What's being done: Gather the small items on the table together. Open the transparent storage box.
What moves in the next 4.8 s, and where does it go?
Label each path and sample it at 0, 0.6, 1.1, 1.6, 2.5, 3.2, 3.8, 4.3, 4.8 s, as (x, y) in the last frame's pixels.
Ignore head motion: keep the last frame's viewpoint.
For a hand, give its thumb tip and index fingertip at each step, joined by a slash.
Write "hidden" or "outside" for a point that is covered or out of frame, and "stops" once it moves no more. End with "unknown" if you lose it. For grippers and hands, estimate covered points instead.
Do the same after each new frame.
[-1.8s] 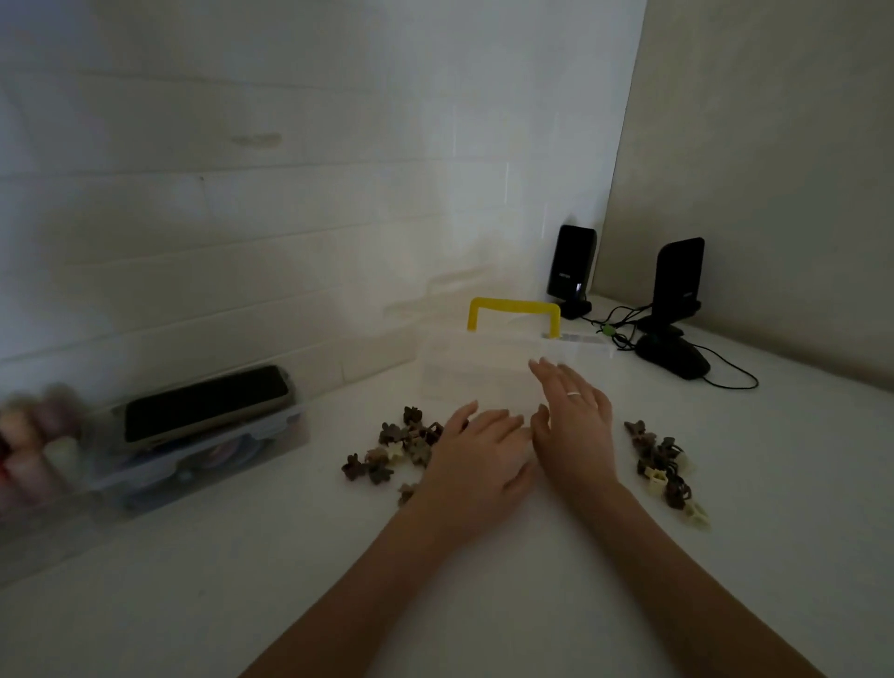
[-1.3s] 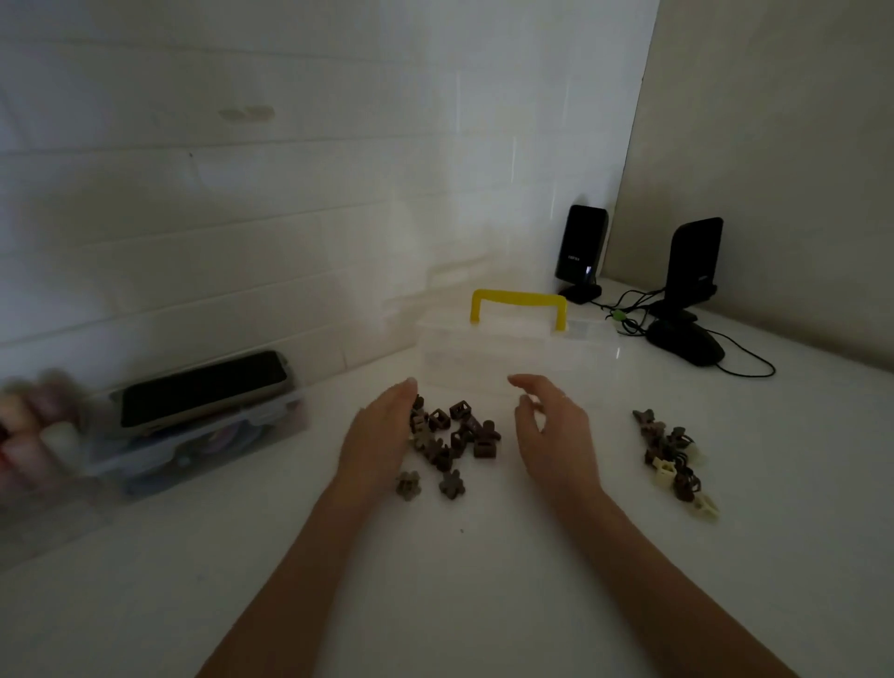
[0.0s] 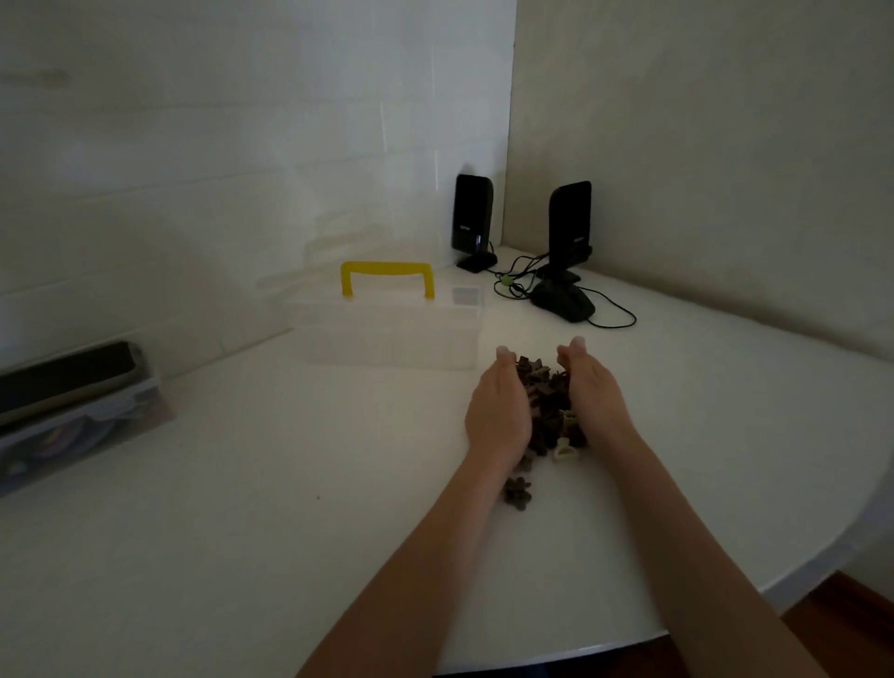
transparent storage box with yellow handle: (388, 327) (388, 327) (388, 327) (392, 314) (375, 412) (380, 403) (371, 397) (352, 394) (364, 395)
pile of small hair clips: (545, 415) (567, 413) (537, 411) stops
cream flower hair clip: hidden hidden hidden hidden hidden hidden (507, 378) (456, 429) (460, 413)
left hand: (501, 346)/(514, 349) (523, 363)/(525, 356) (333, 371)/(328, 345) (353, 367)/(362, 325) (254, 372)/(235, 330) (244, 385)/(220, 372) (253, 379)/(223, 357) (232, 370)/(206, 342) (249, 365)/(259, 375)
right hand: (577, 338)/(555, 348) (566, 336)/(534, 353) (432, 356)/(422, 335) (415, 354)/(407, 310) (410, 389)/(423, 410) (536, 368)/(531, 359) (500, 382)/(505, 364) (476, 403)/(477, 391) (448, 430)/(453, 409)

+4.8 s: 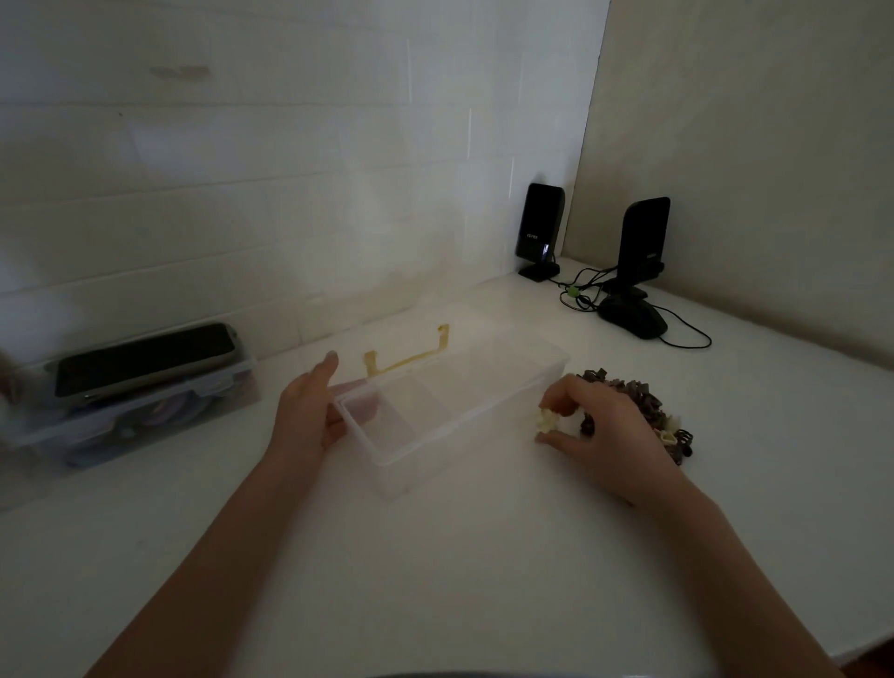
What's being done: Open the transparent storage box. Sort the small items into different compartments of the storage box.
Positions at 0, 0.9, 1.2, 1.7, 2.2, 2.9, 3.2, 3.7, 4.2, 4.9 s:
transparent storage box with yellow handle: (447, 394) (430, 363) (430, 353) (420, 356) (423, 362) (423, 361) (422, 350) (425, 348) (421, 360) (420, 359)
cream flower hair clip: (548, 421) (461, 388) (455, 391) (363, 434) hidden hidden hidden hidden hidden hidden
gray-brown flower hair clip: hidden hidden hidden hidden hidden (536, 385) (462, 389) (387, 436) hidden hidden
left hand: (340, 356)/(346, 366) (368, 365)/(342, 329) (360, 360)/(346, 320) (357, 359)/(344, 331) (355, 359)/(337, 337) (353, 358)/(338, 336) (360, 355)/(344, 328) (368, 356)/(349, 332) (362, 358)/(343, 344) (360, 357)/(342, 344)
right hand: (534, 437)/(542, 416) (452, 402)/(461, 382) (456, 400)/(443, 368) (402, 396)/(389, 386) (589, 401)/(590, 387) (531, 385)/(531, 371) (461, 396)/(476, 388) (465, 365)/(447, 369) (566, 399)/(569, 390) (510, 390)/(518, 360)

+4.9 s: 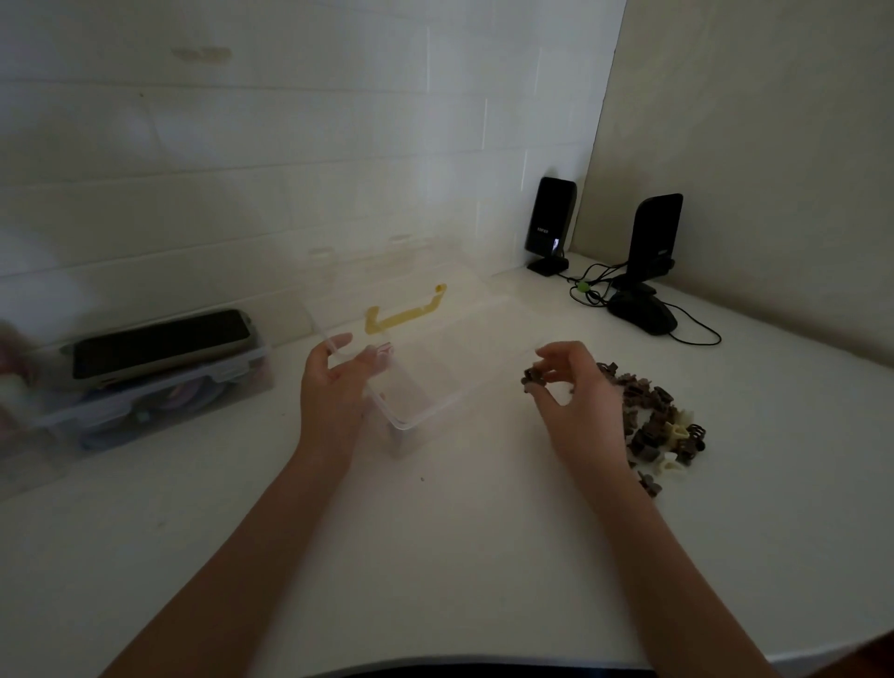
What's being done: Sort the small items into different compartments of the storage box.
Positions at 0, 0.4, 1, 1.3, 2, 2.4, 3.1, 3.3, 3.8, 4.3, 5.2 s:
transparent storage box with yellow handle: (436, 350) (441, 340) (444, 341) (443, 345) (440, 349) (439, 350) (451, 339) stops
brown flower hair clip: (534, 377) (495, 376) (420, 411) (420, 411) (420, 411) (420, 411) hidden hidden hidden hidden hidden
brown flower hair clip: hidden hidden hidden hidden hidden (502, 387) (428, 410) (436, 418) hidden hidden hidden
tan flower hair clip: hidden hidden hidden hidden hidden hidden hidden hidden hidden (547, 366) (450, 393)
left hand: (377, 346)/(358, 333) (387, 344)/(368, 328) (391, 346)/(374, 330) (387, 345)/(370, 334) (376, 343)/(367, 333) (376, 345)/(368, 336) (397, 349)/(382, 334) (396, 351)/(379, 336) (397, 352)/(380, 338) (397, 351)/(381, 340) (404, 350)/(386, 337)
right hand: (526, 381)/(534, 352) (492, 384)/(501, 368) (456, 388)/(440, 393) (550, 375)/(559, 365) (567, 423)/(544, 398) (483, 400)/(486, 365) (428, 407)/(425, 392) (497, 364)/(488, 360) (597, 411)/(579, 384) (543, 361)/(558, 348) (451, 397)/(462, 385)

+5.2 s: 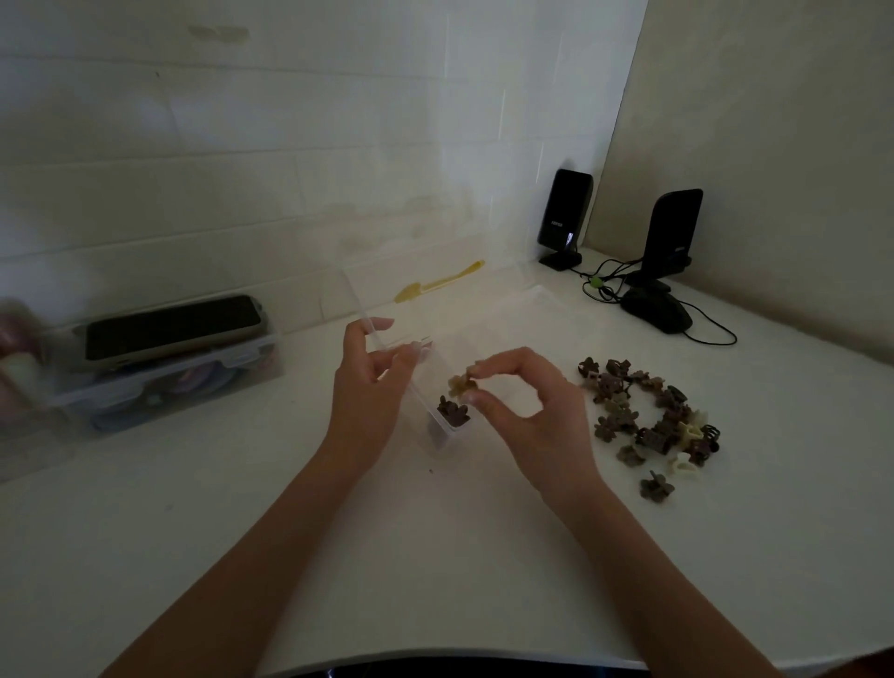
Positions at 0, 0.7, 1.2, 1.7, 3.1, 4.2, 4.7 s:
transparent storage box with yellow handle: (464, 331) (452, 342) (452, 344) (465, 331) (480, 323) stops
gray-brown flower hair clip: (555, 384) (555, 384) (551, 380) (541, 346) (497, 374) (457, 395) (445, 391)
left hand: (415, 341)/(398, 327) (381, 340)/(376, 330) (385, 339)/(379, 328) (400, 336)/(390, 318) (405, 337)/(394, 302) stops
right hand: (463, 389)/(474, 378) (590, 385)/(571, 353) (552, 381)/(548, 368) (551, 350)/(545, 331) (504, 370)/(499, 355) (465, 387)/(461, 386) (454, 386)/(454, 378)

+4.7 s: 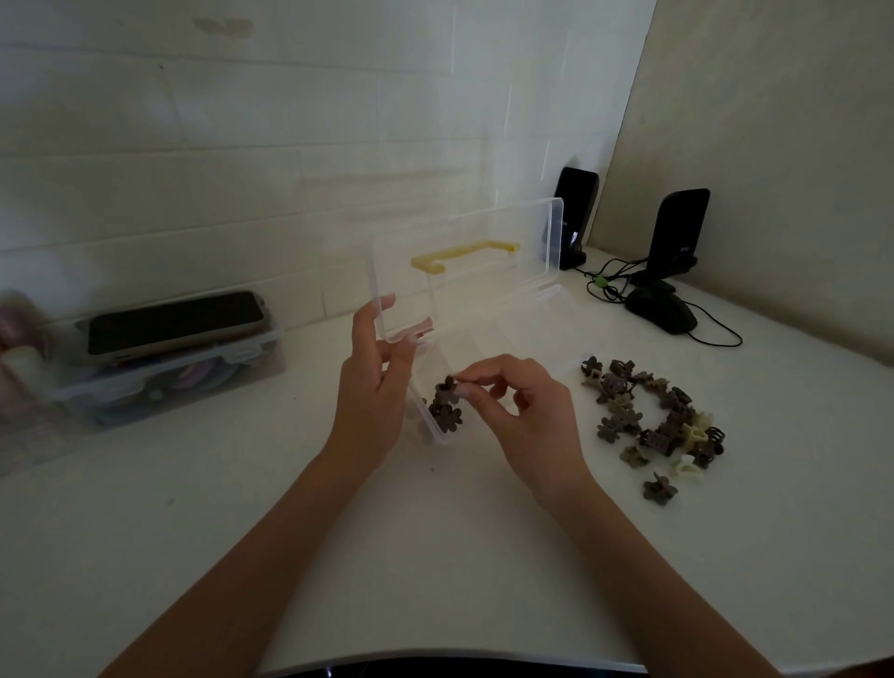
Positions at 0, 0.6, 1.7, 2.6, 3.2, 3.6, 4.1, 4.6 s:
transparent storage box with yellow handle: (482, 322) (470, 330) (462, 334) (464, 331) (476, 327) (465, 329) (455, 331) (461, 321)
brown flower hair clip: hidden hidden (593, 400) (531, 361) (507, 370) hidden hidden hidden
dark brown hair clip: hidden hidden hidden hidden hidden (584, 395) (573, 385) (527, 360)
left hand: (407, 333)/(399, 300) (398, 333)/(393, 311) (395, 333)/(384, 316) (401, 336)/(388, 314) (431, 372)/(406, 310) (406, 353)/(385, 306) (394, 354)/(373, 309) (398, 347)/(384, 300)
right hand: (457, 385)/(458, 377) (599, 365)/(590, 338) (575, 401)/(580, 383) (538, 365)/(538, 343) (520, 367)/(519, 357) (616, 374)/(612, 348) (576, 386)/(576, 360) (522, 369)/(539, 350)

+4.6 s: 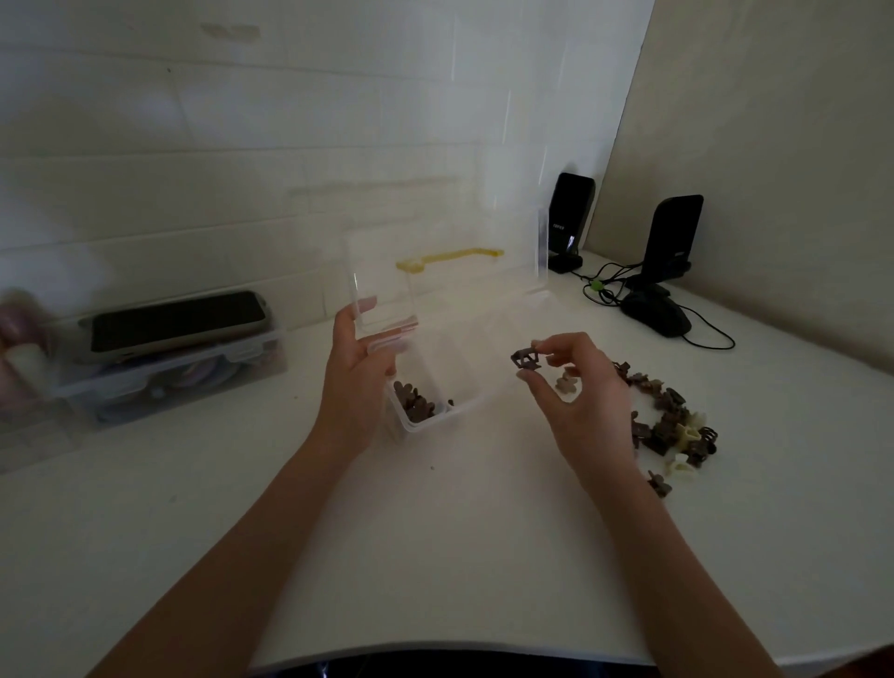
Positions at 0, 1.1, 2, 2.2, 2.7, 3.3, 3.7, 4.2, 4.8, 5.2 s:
transparent storage box with yellow handle: (461, 322) (447, 325) (455, 326) (461, 325) (459, 336) (456, 335) (459, 335) (459, 335) (443, 339) (444, 341)
beige flower hair clip: (566, 383) (567, 391) (457, 386) (421, 393) (421, 404) hidden hidden hidden hidden hidden
tan flower hair clip: hidden hidden (595, 413) (595, 413) (573, 392) (553, 372) (515, 364) (409, 385) hidden hidden
dark brown hair clip: hidden hidden hidden hidden hidden hidden hidden (588, 367) (588, 367) (579, 384)
left hand: (399, 347)/(386, 300) (375, 352)/(376, 314) (391, 347)/(383, 323) (402, 351)/(394, 328) (411, 350)/(391, 330) (409, 350)/(389, 333) (407, 353)/(391, 329) (398, 344)/(390, 330) (376, 356)/(370, 331) (378, 357)/(370, 333)
right hand: (520, 369)/(536, 350) (571, 388)/(569, 379) (459, 388)/(466, 378) (437, 397)/(435, 387) (589, 393)/(590, 363) (544, 380)/(551, 355) (505, 377)/(519, 361) (463, 363)/(431, 352) (594, 386)/(598, 372) (577, 384)/(579, 357)

